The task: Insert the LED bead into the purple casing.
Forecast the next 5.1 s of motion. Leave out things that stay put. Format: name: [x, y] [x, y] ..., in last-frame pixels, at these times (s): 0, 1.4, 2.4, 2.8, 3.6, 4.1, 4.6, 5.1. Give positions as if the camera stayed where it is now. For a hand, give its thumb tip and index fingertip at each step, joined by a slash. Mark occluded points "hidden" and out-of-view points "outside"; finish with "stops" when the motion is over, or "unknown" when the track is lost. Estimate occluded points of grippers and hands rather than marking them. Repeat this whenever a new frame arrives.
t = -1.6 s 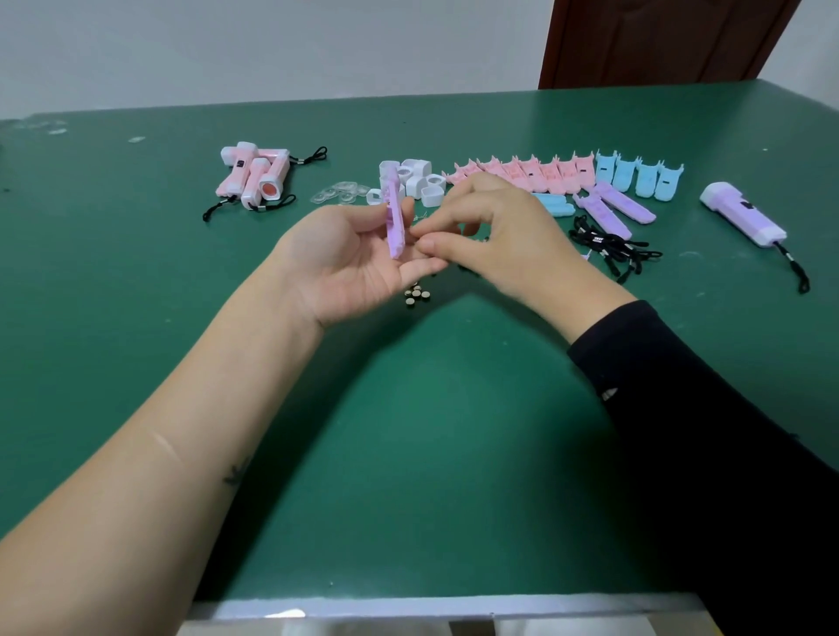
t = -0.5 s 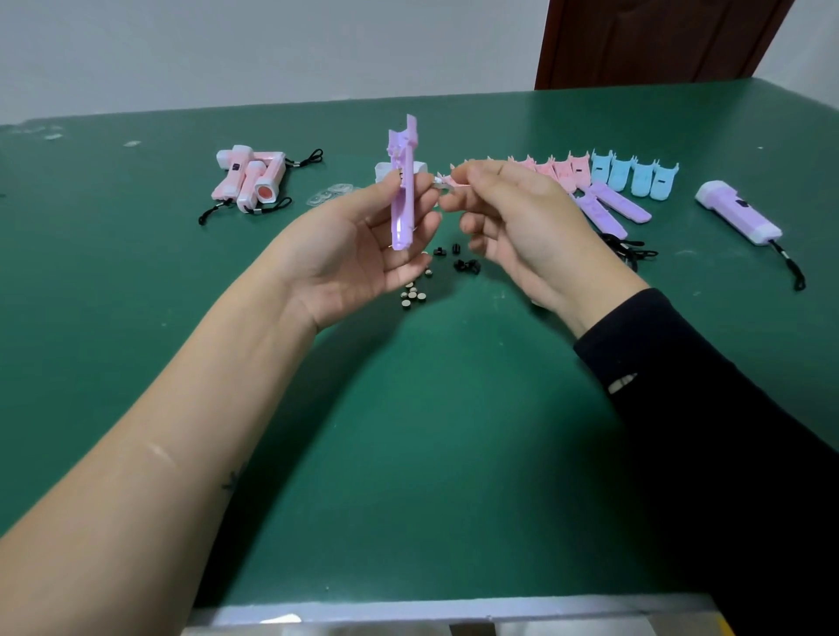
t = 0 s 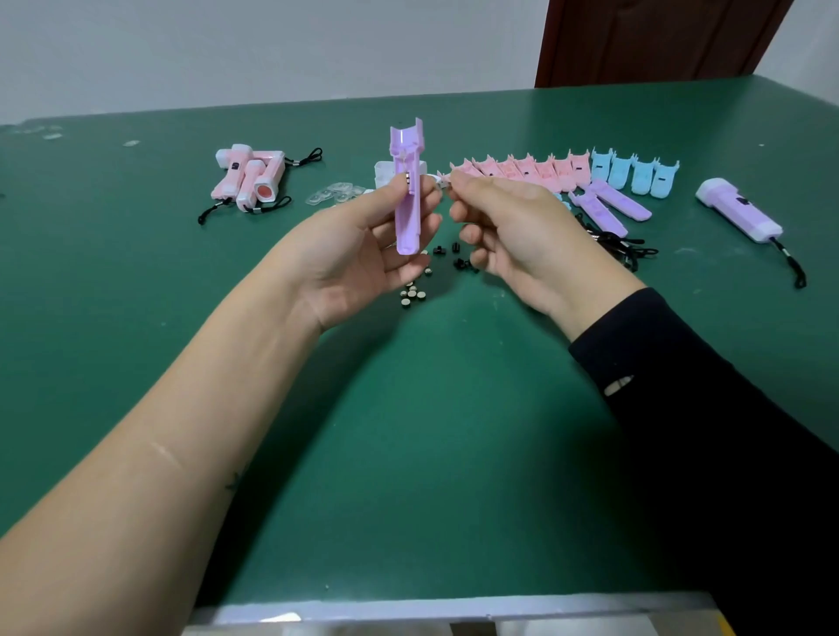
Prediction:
purple casing half with battery compartment: [408, 186] [419, 205] [425, 218] [425, 225] [403, 214] [407, 208] [405, 217] [404, 228]
small clear LED bead: [440, 180] [434, 195] [435, 203] [434, 207] [441, 189] [429, 197] [421, 200] [415, 201]
left hand: [413, 182]/[434, 188] [417, 246]/[448, 200] [423, 250]/[457, 213] [427, 253]/[458, 219] [390, 235]/[430, 202] [420, 188]/[428, 217] [403, 185]/[430, 219] [408, 195]/[428, 211]
right hand: [448, 175]/[446, 195] [438, 187]/[428, 204] [442, 188]/[432, 203] [440, 195]/[435, 200] [454, 192]/[430, 172] [428, 203]/[425, 191] [425, 197]/[423, 210] [424, 204]/[419, 194]

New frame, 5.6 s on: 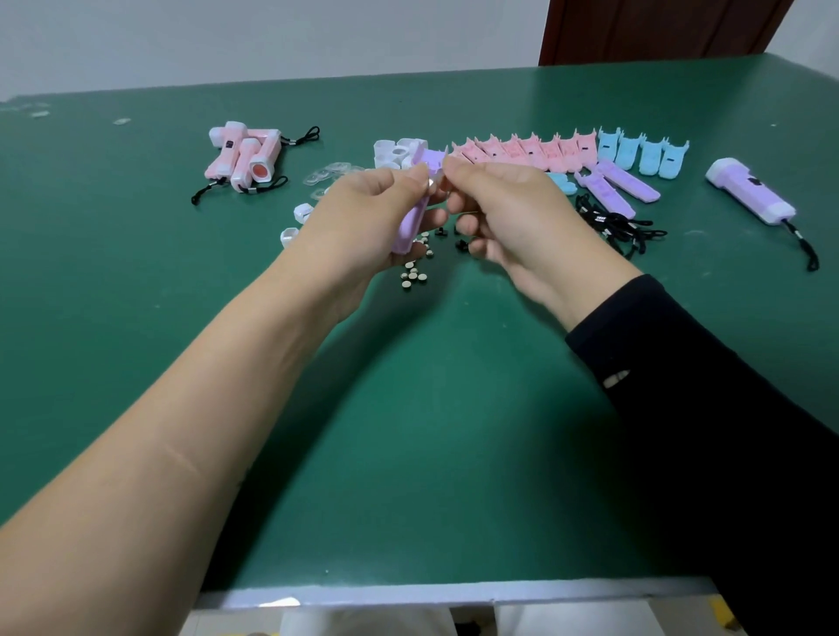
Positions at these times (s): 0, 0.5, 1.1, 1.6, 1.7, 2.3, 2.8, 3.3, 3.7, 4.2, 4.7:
purple casing half with battery compartment: [418, 202] [426, 196] [425, 203] [428, 207] [428, 210] [430, 216] [430, 223] [427, 219] [424, 189] stops
small clear LED bead: [437, 174] [438, 173] [434, 188] [434, 194] [434, 196] [436, 200] [435, 209] [434, 205] [432, 175] stops
left hand: [423, 169]/[443, 196] [410, 231]/[416, 184] [417, 209]/[448, 182] [416, 220]/[441, 188] [418, 225]/[447, 192] [419, 239]/[456, 206] [418, 241]/[452, 218] [420, 232]/[450, 206] [418, 209]/[436, 165] [420, 202]/[441, 161] [424, 204]/[445, 169]
right hand: [442, 163]/[440, 190] [443, 158]/[443, 184] [434, 167]/[432, 187] [436, 174]/[439, 205] [436, 178]/[439, 199] [429, 189]/[437, 189] [430, 199]/[432, 207] [430, 194]/[427, 199] [430, 180]/[436, 183] [434, 173]/[440, 181] [437, 178]/[435, 191]

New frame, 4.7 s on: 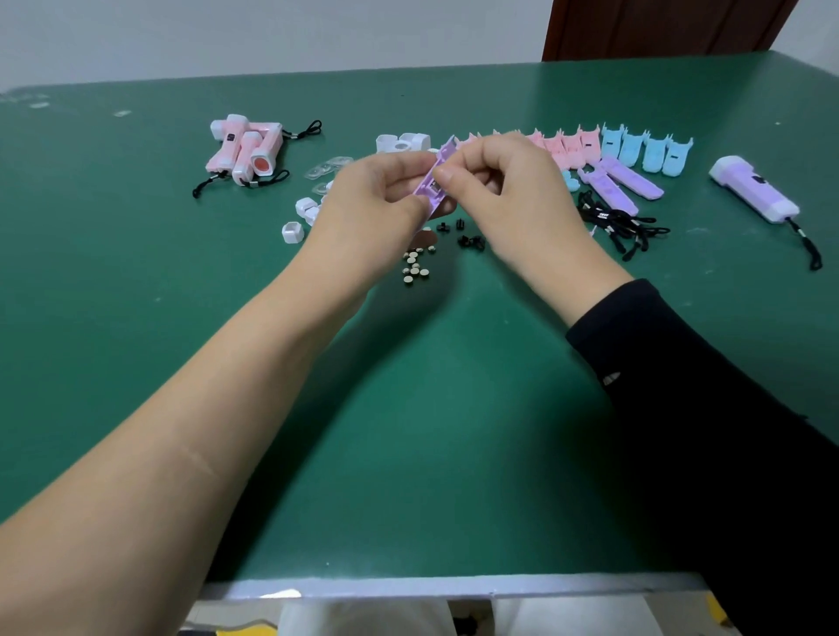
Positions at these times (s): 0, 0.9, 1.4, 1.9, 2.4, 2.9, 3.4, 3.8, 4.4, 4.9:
small clear LED bead: [440, 168] hidden hidden hidden [460, 146] [453, 158] [440, 164] [437, 165] [445, 157] [441, 157]
left hand: [427, 198]/[448, 163] [422, 215]/[453, 179] [423, 217]/[444, 179] [431, 213]/[459, 176] [437, 201]/[462, 158] [433, 178]/[469, 174] [435, 153]/[459, 170] [435, 157]/[456, 169] [428, 163]/[465, 174] [436, 160]/[450, 179]
right hand: [440, 173]/[437, 186] [437, 176]/[437, 187] [433, 177]/[439, 189] [432, 162]/[448, 148] [438, 166]/[432, 155] [461, 129]/[443, 156] [441, 132]/[435, 153] [436, 133]/[430, 149] [448, 129]/[442, 158] [442, 137]/[436, 166]

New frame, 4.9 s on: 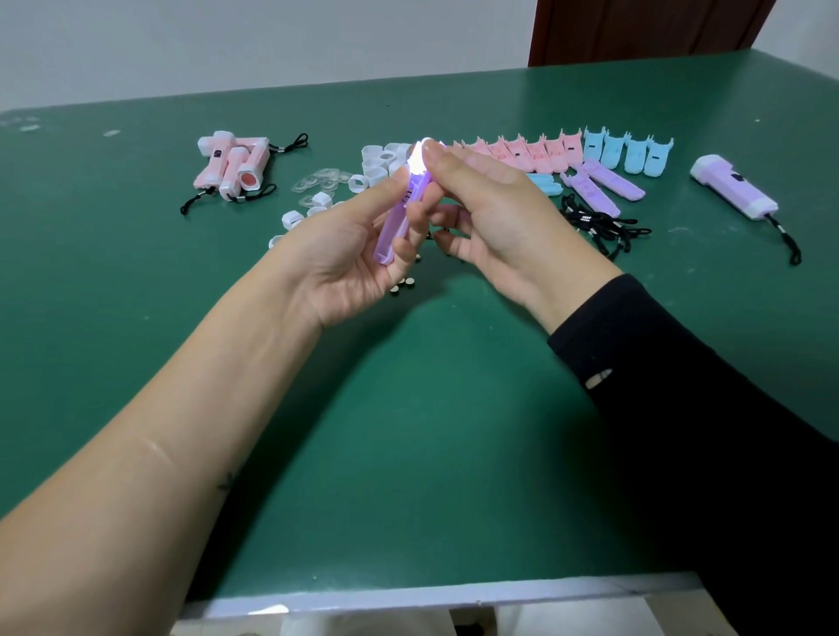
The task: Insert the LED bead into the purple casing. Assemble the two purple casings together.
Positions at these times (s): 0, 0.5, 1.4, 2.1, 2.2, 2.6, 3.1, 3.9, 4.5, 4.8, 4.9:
purple casing half with battery compartment: [405, 203] [405, 205] [407, 198] [407, 200] [406, 200] [404, 201] [406, 196] [341, 214] [342, 232] stops
left hand: [414, 171]/[429, 190] [416, 174]/[430, 190] [413, 176]/[441, 179] [417, 180]/[440, 182] [418, 179]/[441, 181] [418, 179]/[438, 187] [410, 173]/[441, 180] [344, 190]/[351, 184] [346, 209]/[341, 183] [350, 217]/[347, 185] [351, 217]/[347, 188]
right hand: [418, 149]/[413, 177] [415, 150]/[419, 187] [427, 143]/[428, 185] [424, 145]/[425, 182] [424, 145]/[423, 179] [423, 145]/[424, 187] [430, 140]/[422, 176] [493, 155]/[480, 151] [497, 168]/[482, 163] [501, 170]/[486, 164] [509, 163]/[494, 158]

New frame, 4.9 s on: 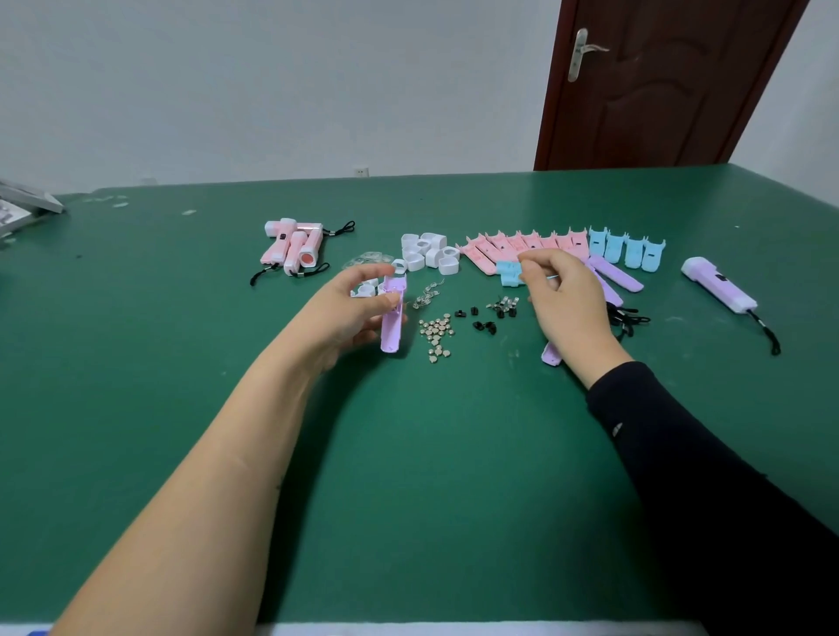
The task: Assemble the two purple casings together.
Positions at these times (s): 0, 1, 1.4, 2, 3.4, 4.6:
purple casing half with battery compartment: [392, 312] [391, 334] [389, 336] [391, 329] [375, 341] [374, 341]
purple casing half with black switch: [554, 348] [554, 348] [554, 348] [554, 348] [554, 348] [489, 312]
left hand: [400, 298]/[397, 275] [397, 326]/[384, 295] [401, 328]/[378, 293] [399, 323]/[374, 304] [357, 279]/[365, 278] [389, 320]/[359, 327]
right hand: [530, 262]/[517, 256] [631, 257]/[612, 237] [617, 263]/[598, 248] [604, 266]/[585, 252] [580, 285]/[599, 299] [456, 299]/[452, 304]

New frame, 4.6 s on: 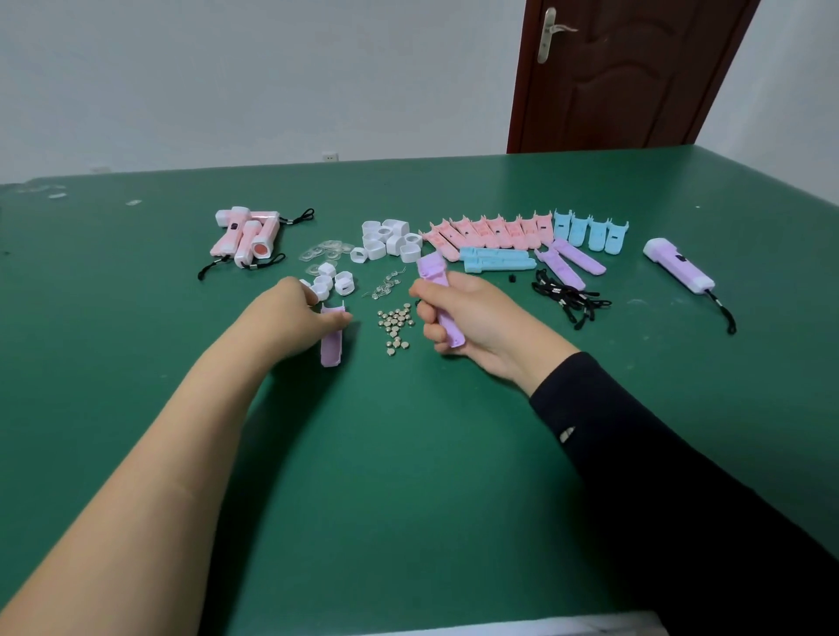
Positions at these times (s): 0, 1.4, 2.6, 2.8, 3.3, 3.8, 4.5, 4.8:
purple casing half with battery compartment: [332, 334] [380, 263] [390, 253] [388, 254] [384, 257] [381, 259] [382, 273] [384, 270]
purple casing half with black switch: [442, 300] [430, 286] [440, 282] [440, 283] [436, 282] [433, 281] [439, 256] [426, 257]
small clear LED bead: hidden [374, 232] [386, 225] [384, 226] [378, 226] [375, 227] [361, 247] hidden
left hand: [347, 312]/[315, 320] [386, 255]/[392, 246] [389, 248]/[389, 225] [389, 247]/[389, 226] [387, 242]/[386, 228] [381, 241]/[385, 243] [382, 258]/[384, 236] [389, 251]/[383, 232]
right hand: [413, 288]/[409, 294] [379, 283]/[385, 284] [385, 279]/[387, 277] [385, 279]/[385, 277] [384, 280]/[388, 283] [385, 282]/[385, 284] [419, 256]/[407, 243] [424, 248]/[409, 228]

